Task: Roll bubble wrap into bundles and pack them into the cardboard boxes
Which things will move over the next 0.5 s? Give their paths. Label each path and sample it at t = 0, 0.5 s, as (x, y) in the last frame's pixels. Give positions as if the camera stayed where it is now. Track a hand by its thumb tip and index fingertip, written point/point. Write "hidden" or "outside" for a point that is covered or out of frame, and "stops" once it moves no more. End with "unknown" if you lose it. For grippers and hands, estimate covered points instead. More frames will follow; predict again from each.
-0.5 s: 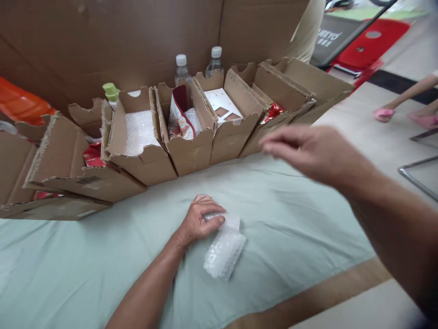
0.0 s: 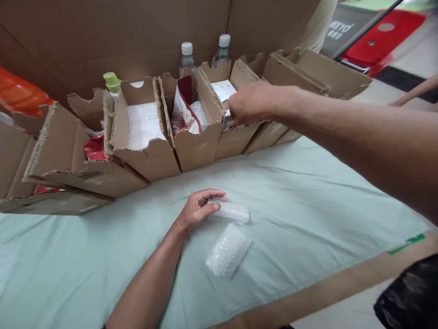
left hand: (222, 206)/(226, 196) (183, 181)/(195, 170)
right hand: (218, 107)/(234, 112) (278, 200)/(277, 204)

